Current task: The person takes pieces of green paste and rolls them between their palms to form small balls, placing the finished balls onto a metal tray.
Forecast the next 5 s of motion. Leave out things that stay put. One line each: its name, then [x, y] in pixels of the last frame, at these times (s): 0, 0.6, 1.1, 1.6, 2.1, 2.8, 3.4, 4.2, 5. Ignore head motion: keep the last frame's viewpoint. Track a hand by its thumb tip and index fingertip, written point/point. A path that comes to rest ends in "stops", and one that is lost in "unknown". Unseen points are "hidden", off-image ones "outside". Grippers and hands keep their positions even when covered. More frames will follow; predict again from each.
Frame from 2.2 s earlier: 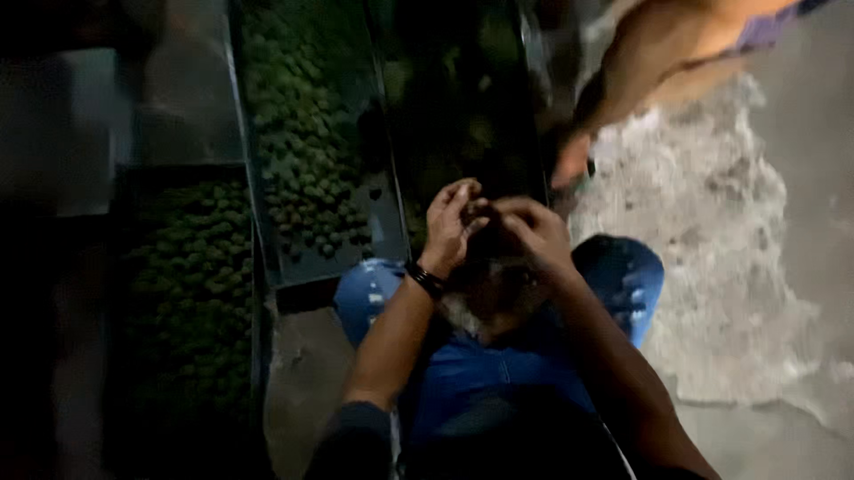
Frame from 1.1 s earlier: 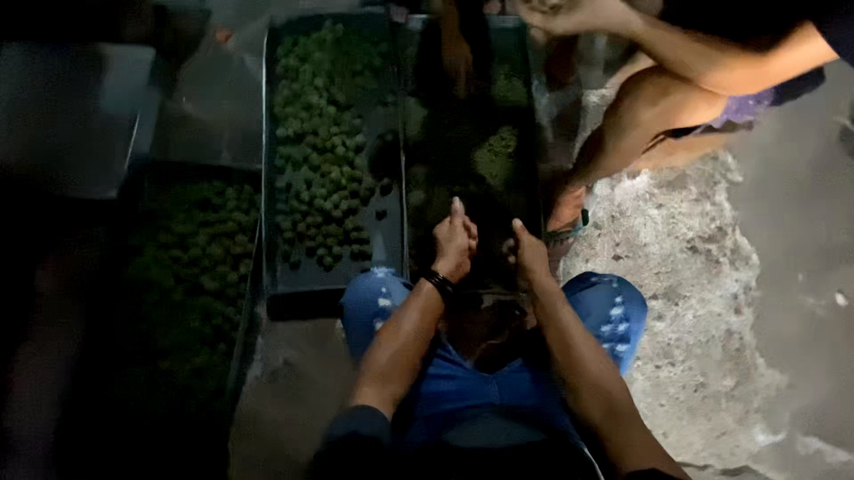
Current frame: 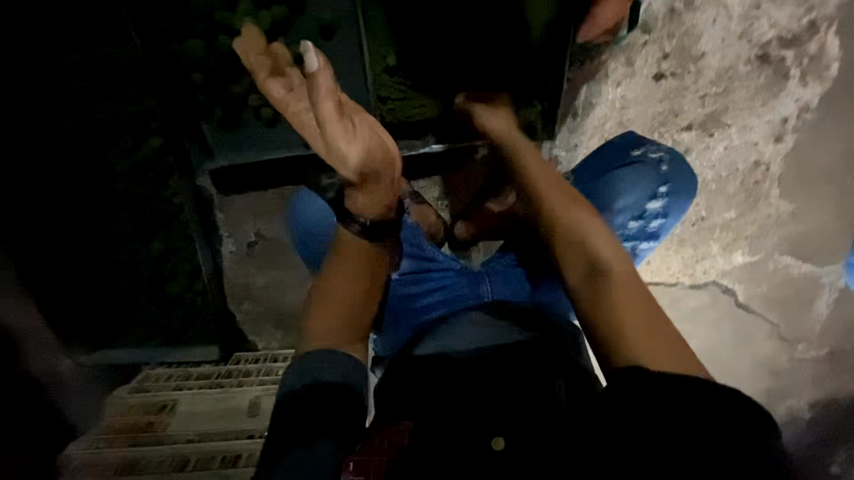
green paste lump: hidden hidden hidden [487, 74] [473, 97] [488, 99] [455, 111] hidden [456, 117]
left hand: [313, 70]/[258, 45] [505, 171]/[487, 111] [497, 134]/[479, 77] [493, 58]/[477, 24] [475, 81]/[477, 73] [489, 90]/[489, 95] [457, 55]/[459, 90] [489, 65]/[481, 113] [453, 84]/[468, 99]
right hand: [459, 97]/[462, 93] [505, 52]/[524, 36] [518, 49]/[519, 50] [496, 80]/[492, 53] [484, 113]/[490, 76] [497, 98]/[500, 81] [534, 71]/[512, 102] [516, 68]/[522, 75] outside

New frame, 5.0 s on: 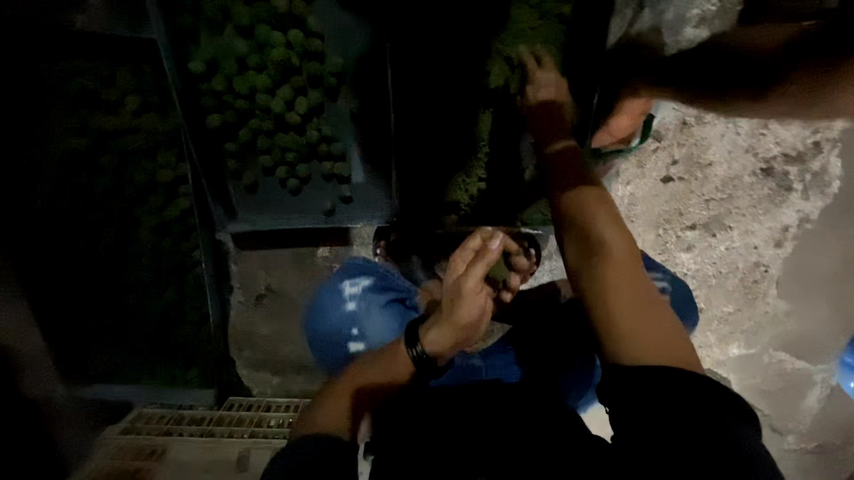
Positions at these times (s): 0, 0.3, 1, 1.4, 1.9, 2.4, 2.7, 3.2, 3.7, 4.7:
green paste lump: [499, 271] [500, 263] [517, 254] [520, 237] [523, 221] [520, 261] [506, 266] hidden hidden hidden
left hand: [497, 238]/[511, 251] [494, 232]/[507, 242] [514, 222]/[531, 232] [502, 184]/[503, 225] [525, 203]/[529, 205] [525, 230]/[530, 243] [507, 243]/[511, 250] [490, 242]/[493, 242] [488, 236]/[491, 242] [511, 205]/[525, 201]
right hand: [527, 89]/[522, 60] [537, 70]/[525, 41] [562, 173]/[557, 171] [579, 180]/[573, 199] [557, 203]/[553, 187] [538, 178]/[552, 189] [528, 176]/[526, 170] [512, 123]/[510, 123] [509, 97]/[513, 107] [519, 245]/[524, 226]

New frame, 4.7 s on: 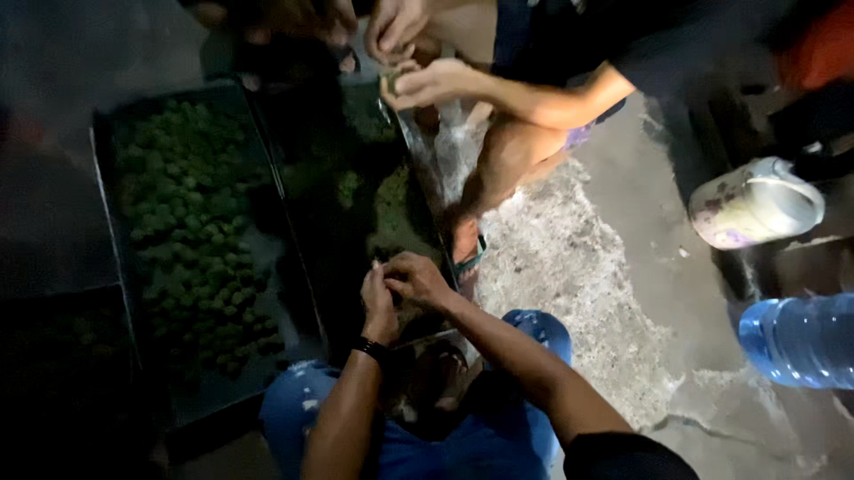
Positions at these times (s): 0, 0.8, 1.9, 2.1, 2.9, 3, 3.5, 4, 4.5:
green paste lump: hidden [392, 292] [391, 292] [395, 300] [410, 287] [413, 279] [403, 285] stops
left hand: [374, 264]/[389, 265] [380, 278]/[394, 280] [375, 269]/[389, 286] [375, 270]/[388, 291] [389, 269]/[398, 276] [387, 266]/[395, 277] [391, 269]/[404, 271] [387, 260]/[401, 280] [391, 260]/[395, 270]
right hand: [387, 282]/[385, 270] [421, 263]/[421, 273] [433, 263]/[428, 281] [430, 263]/[427, 288] [431, 273]/[424, 277] [431, 267]/[423, 275] [432, 272]/[424, 275] [439, 263]/[435, 278] [434, 259]/[432, 282]

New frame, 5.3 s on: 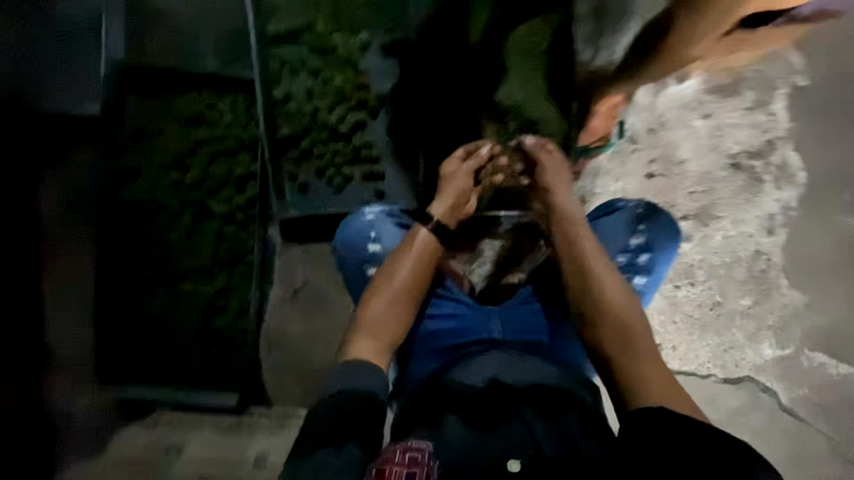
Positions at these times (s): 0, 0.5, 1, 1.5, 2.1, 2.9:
green paste lump: [499, 160] [390, 143] hidden hidden hidden hidden
green paste lump: hidden hidden hidden [512, 134] [484, 161] [498, 169]
left hand: [476, 146]/[487, 147] [367, 142]/[383, 138] [476, 134]/[469, 117] [489, 160]/[481, 141] [480, 151]/[467, 144] [491, 156]/[491, 177]
right hand: [529, 142]/[518, 146] [464, 138]/[457, 144] [502, 155]/[509, 153] [512, 153]/[506, 137] [503, 161]/[509, 148] [492, 176]/[497, 160]

